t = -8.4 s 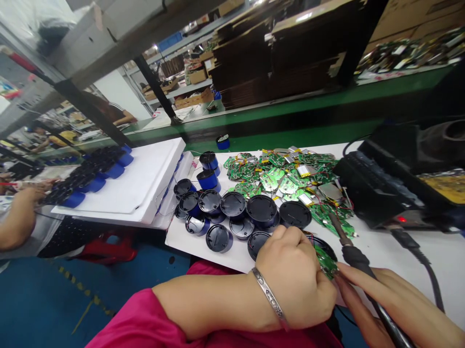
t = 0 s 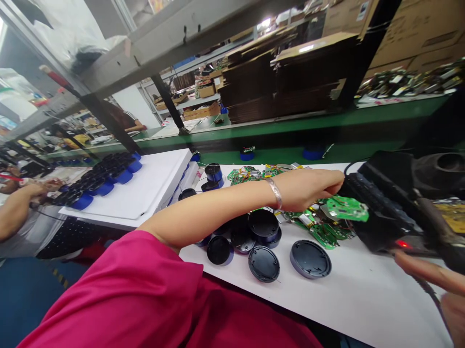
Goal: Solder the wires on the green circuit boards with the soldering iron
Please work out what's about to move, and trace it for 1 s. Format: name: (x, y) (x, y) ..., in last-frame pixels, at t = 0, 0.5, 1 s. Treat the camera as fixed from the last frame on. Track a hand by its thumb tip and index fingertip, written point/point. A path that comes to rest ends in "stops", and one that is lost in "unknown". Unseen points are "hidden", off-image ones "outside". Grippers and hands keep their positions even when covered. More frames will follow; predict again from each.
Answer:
left hand: (328, 193)/(329, 199) (318, 214)/(322, 224) (335, 284)/(302, 260)

